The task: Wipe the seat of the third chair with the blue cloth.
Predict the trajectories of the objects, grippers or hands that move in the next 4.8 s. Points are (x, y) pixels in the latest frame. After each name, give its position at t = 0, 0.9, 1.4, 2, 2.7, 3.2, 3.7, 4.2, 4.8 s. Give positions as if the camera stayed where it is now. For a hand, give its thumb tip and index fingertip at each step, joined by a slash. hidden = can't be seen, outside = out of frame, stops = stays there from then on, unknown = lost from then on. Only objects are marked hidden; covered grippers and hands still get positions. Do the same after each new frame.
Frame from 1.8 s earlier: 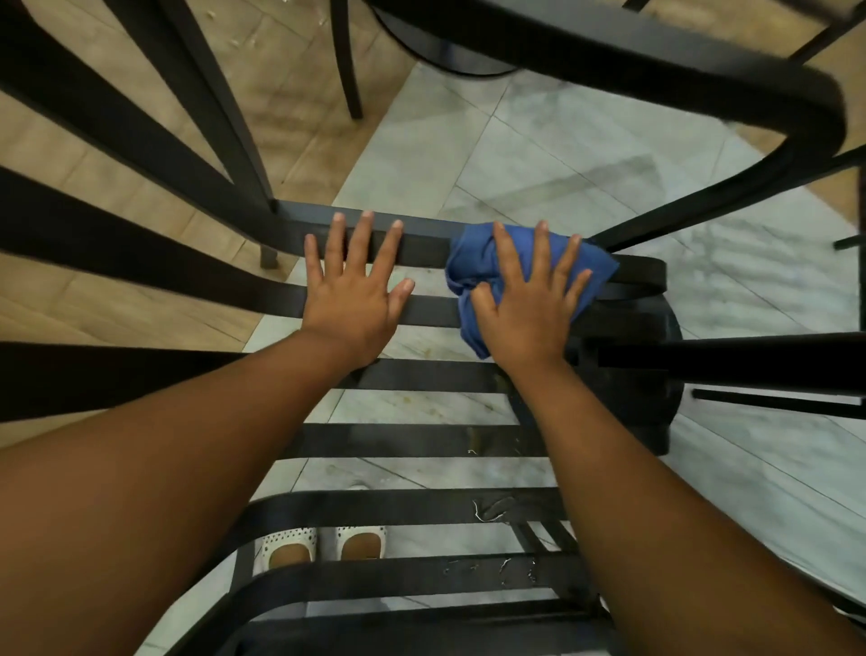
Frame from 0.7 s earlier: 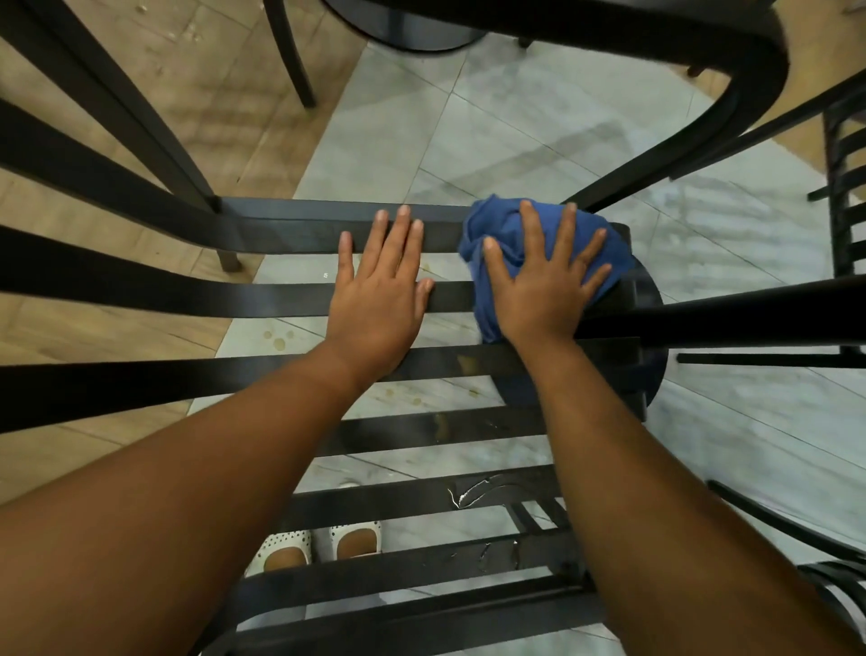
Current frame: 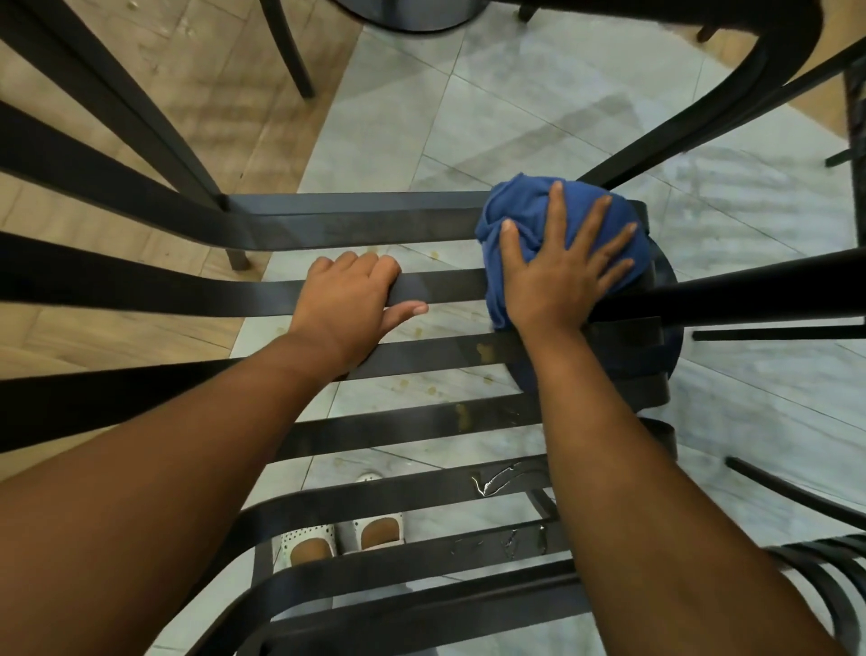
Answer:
blue cloth: (558, 243) (455, 237) (486, 242) (423, 325) (322, 353) (450, 333) (422, 347) (456, 340) (496, 338)
left hand: (427, 298)/(396, 276) (380, 301)/(359, 271) (375, 298)/(356, 249) (352, 346)/(331, 258) (386, 345)/(343, 282) (528, 365)/(516, 304) (467, 362)/(465, 304) (507, 360)/(499, 312) (556, 358)/(550, 296)
right hand: (507, 224)/(561, 187) (402, 254)/(417, 187) (463, 250)/(460, 198) (371, 362)/(400, 287) (430, 389)/(431, 309) (486, 348)/(503, 289) (533, 358)/(541, 300) (560, 361)/(555, 306) (569, 350)/(581, 301)

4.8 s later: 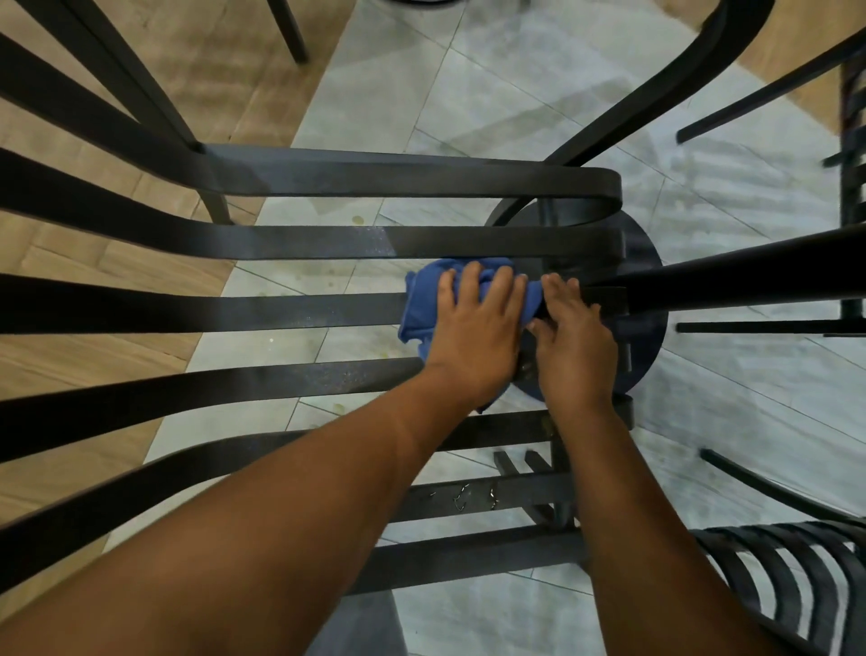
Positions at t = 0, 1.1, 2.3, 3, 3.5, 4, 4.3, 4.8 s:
blue cloth: (463, 300) (286, 346) (356, 355) (417, 353) (515, 359) (577, 353) (511, 356) (513, 347)
left hand: (519, 323)/(518, 261) (352, 373)/(326, 311) (277, 346)/(275, 324) (349, 383)/(312, 379) (359, 381)/(328, 361) (390, 381)/(370, 350) (393, 383)/(361, 357) (396, 378)/(389, 333)
right hand: (533, 315)/(548, 268) (536, 318)/(544, 272) (286, 408)/(304, 325) (359, 379)/(377, 336) (458, 362)/(472, 334) (541, 341)/(559, 327) (460, 355)/(472, 342) (501, 378)/(503, 329)

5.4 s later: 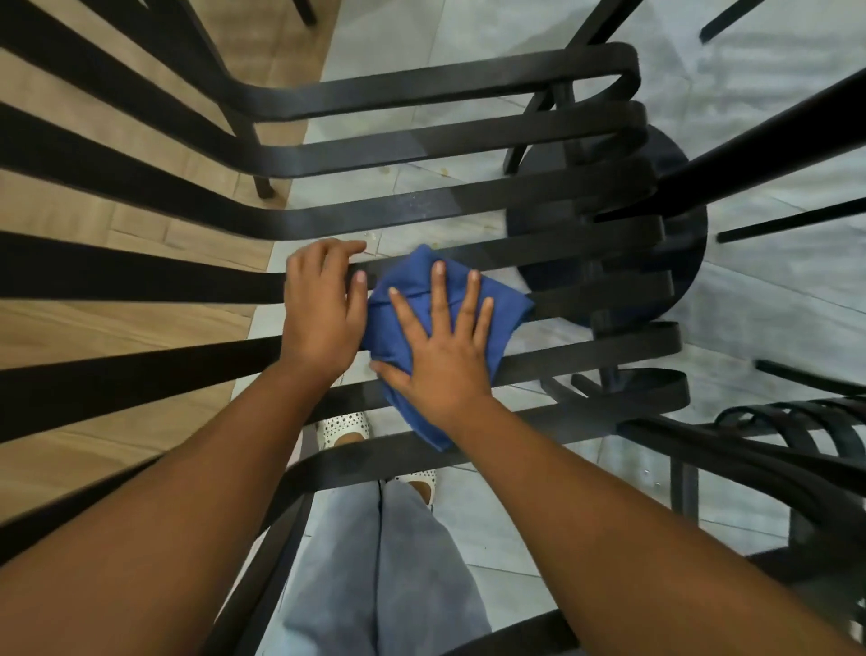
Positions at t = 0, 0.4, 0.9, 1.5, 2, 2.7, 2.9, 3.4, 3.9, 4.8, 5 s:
blue cloth: (440, 325) (383, 342) (512, 321) (564, 311) (591, 308) (505, 352) (424, 386) (384, 377) (404, 384) (480, 386) (525, 379)
left hand: (358, 271)/(359, 245) (354, 296)/(358, 279) (404, 333)/(376, 320) (443, 326)/(413, 311) (446, 324)/(415, 307) (406, 323)/(400, 297) (377, 318)/(374, 287) (381, 395)/(371, 350) (373, 375)/(369, 338) (431, 392)/(411, 357) (467, 386)/(445, 351)
right hand: (368, 355)/(397, 277) (321, 369)/(331, 301) (444, 338)/(485, 280) (518, 296)/(559, 273) (548, 295)/(588, 262) (464, 401)/(465, 335) (412, 451)/(379, 393) (365, 476)/(329, 408) (416, 423)/(388, 386) (442, 446)/(451, 346) (465, 398)/(514, 322)

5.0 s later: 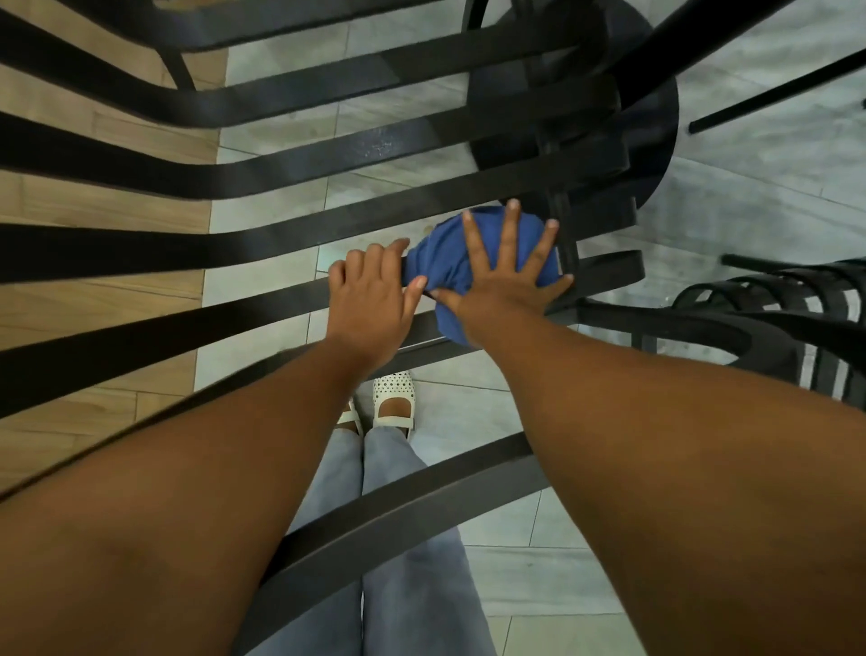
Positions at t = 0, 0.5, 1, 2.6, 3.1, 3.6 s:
blue cloth: (480, 264) (496, 257) (555, 246) (503, 238) (398, 253) (260, 303)
left hand: (419, 272)/(398, 245) (415, 273)/(400, 258) (421, 274)/(399, 250) (401, 270)/(385, 249) (303, 267)/(288, 233) (238, 247)/(248, 218)
right hand: (422, 288)/(466, 205) (439, 240)/(528, 255) (512, 201)/(596, 223) (450, 214)/(517, 197) (353, 265)/(371, 195) (239, 305)/(230, 309)

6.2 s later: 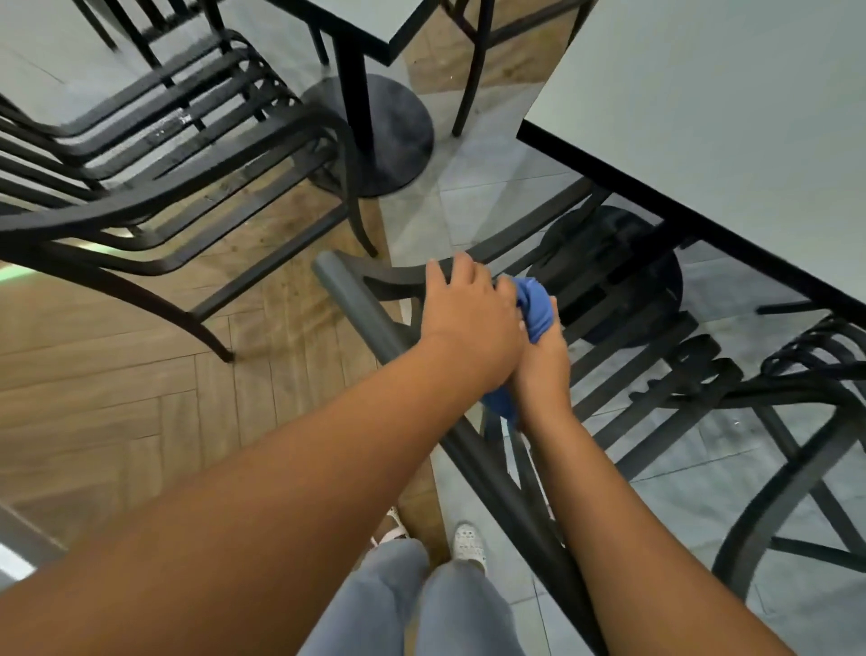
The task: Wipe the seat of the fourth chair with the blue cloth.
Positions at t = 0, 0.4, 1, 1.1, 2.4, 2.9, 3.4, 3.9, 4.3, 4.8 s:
blue cloth: hidden (477, 273) (375, 195) (346, 185) (105, 99) (112, 105) (118, 117) (122, 136) (79, 112) (142, 107)
left hand: (521, 300)/(504, 260) (459, 241)/(442, 225) (300, 164)/(284, 171) (255, 153)/(245, 162) (91, 112)/(56, 101) (100, 114)/(70, 109) (104, 144)/(92, 140) (67, 128)/(58, 121) (36, 103)/(29, 100) (102, 117)/(88, 103)

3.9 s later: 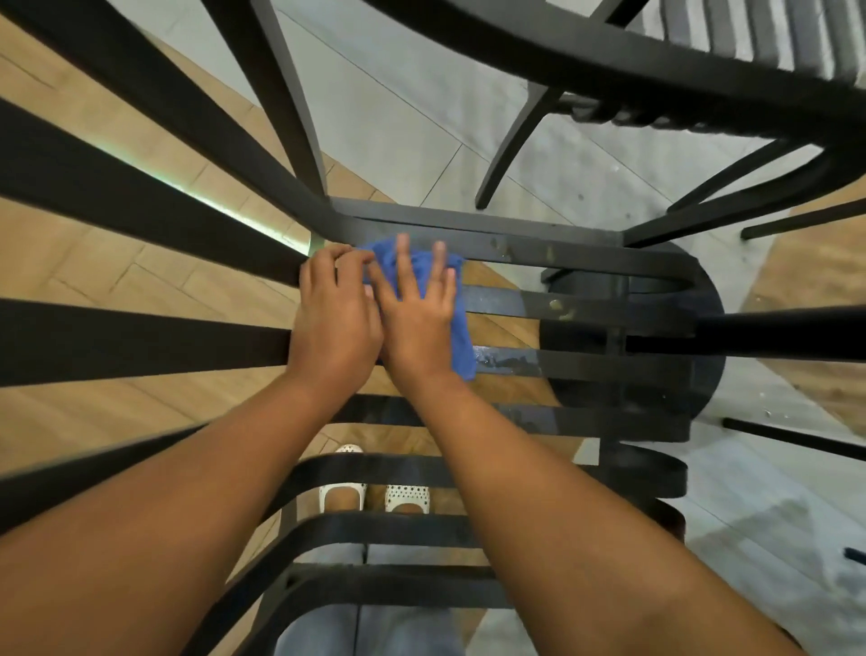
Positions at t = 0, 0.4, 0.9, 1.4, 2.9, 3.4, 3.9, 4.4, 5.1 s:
blue cloth: (422, 298) (403, 259) (485, 279) (472, 279) (576, 299) (594, 307) (452, 350) (432, 355) (512, 359)
left hand: (367, 284)/(363, 250) (359, 245)/(352, 214) (426, 283)/(425, 236) (423, 269)/(419, 233) (501, 309)/(477, 284) (500, 307)/(481, 284) (400, 291)/(403, 263) (387, 322)/(384, 295) (429, 361)/(399, 340)
right hand: (357, 305)/(372, 246) (361, 245)/(381, 190) (440, 261)/(449, 218) (418, 259)/(438, 208) (541, 257)/(589, 227) (587, 274)/(613, 239) (408, 347)/(435, 290) (389, 372)/(406, 319) (506, 383)/(513, 333)

